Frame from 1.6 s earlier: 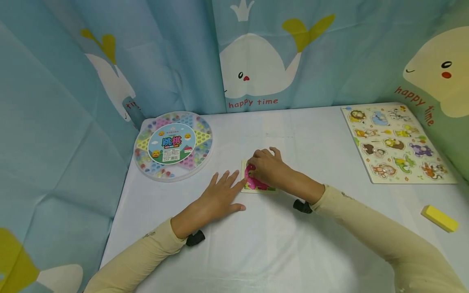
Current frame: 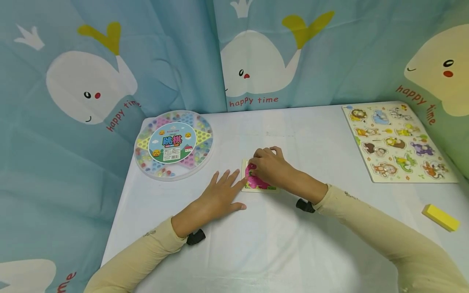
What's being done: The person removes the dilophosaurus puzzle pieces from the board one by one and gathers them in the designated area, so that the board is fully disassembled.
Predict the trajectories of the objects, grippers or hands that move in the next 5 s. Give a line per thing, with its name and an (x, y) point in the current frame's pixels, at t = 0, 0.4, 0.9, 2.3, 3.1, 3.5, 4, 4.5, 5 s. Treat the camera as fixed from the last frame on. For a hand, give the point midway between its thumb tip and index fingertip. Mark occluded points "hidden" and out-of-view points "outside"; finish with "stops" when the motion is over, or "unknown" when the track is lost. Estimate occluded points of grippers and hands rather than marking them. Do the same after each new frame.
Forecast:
pink dinosaur head puzzle piece: (251, 167) (251, 167) (251, 167) (251, 167) (249, 166) (250, 166) (250, 164) (273, 149) (297, 155)
right hand: (261, 169) (261, 169) (259, 170) (258, 166) (257, 167) (257, 167) (256, 166) (283, 148) (307, 152)

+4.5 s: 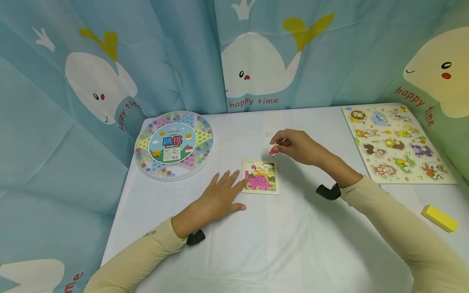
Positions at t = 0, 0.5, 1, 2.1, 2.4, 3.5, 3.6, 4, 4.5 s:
pink dinosaur head puzzle piece: (273, 150) (297, 155) stops
white puzzle piece with pink tab: (258, 167) (258, 167) (258, 167) (257, 166) (259, 166) (304, 149) (311, 150) (318, 154) (316, 153)
right hand: (283, 148) (307, 153) (305, 153) (267, 166) (267, 168) (316, 148) (322, 148) (328, 151) (321, 150)

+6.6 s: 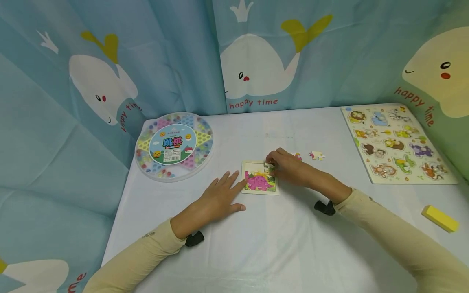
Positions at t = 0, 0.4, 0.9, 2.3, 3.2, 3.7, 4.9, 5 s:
white and green corner puzzle piece: (269, 166) (271, 163) (330, 149) (338, 156) stops
pink and green dinosaur neck puzzle piece: (249, 176) (249, 176) (249, 176) (249, 176) (250, 174) (261, 165) (298, 170) (298, 170)
right hand: (278, 169) (283, 162) (339, 147) (262, 177) (262, 177) (273, 165) (308, 169) (307, 168)

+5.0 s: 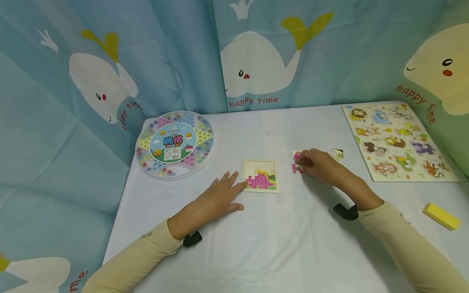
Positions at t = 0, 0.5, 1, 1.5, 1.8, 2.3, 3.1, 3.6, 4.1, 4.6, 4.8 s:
pink and yellow puzzle piece: (261, 175) (261, 175) (260, 173) (260, 171) (260, 170) (298, 157) (319, 168) stops
right hand: (308, 166) (276, 169) (267, 175) (267, 175) (267, 174) (309, 154) (328, 163) (318, 161) (280, 176) stops

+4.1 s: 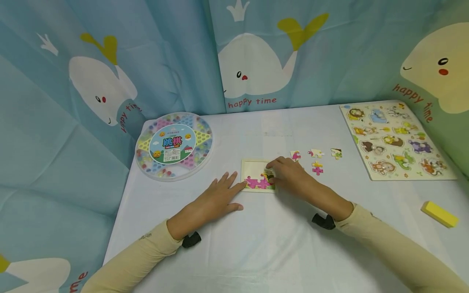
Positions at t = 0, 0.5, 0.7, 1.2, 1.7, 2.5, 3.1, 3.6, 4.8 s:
green and yellow puzzle piece: (268, 175) (268, 175) (269, 174) (268, 174) (272, 171) (338, 164) (337, 167) stops
right hand: (279, 176) (277, 178) (277, 178) (279, 178) (284, 173) (353, 162) (347, 164) (283, 171) (258, 184)

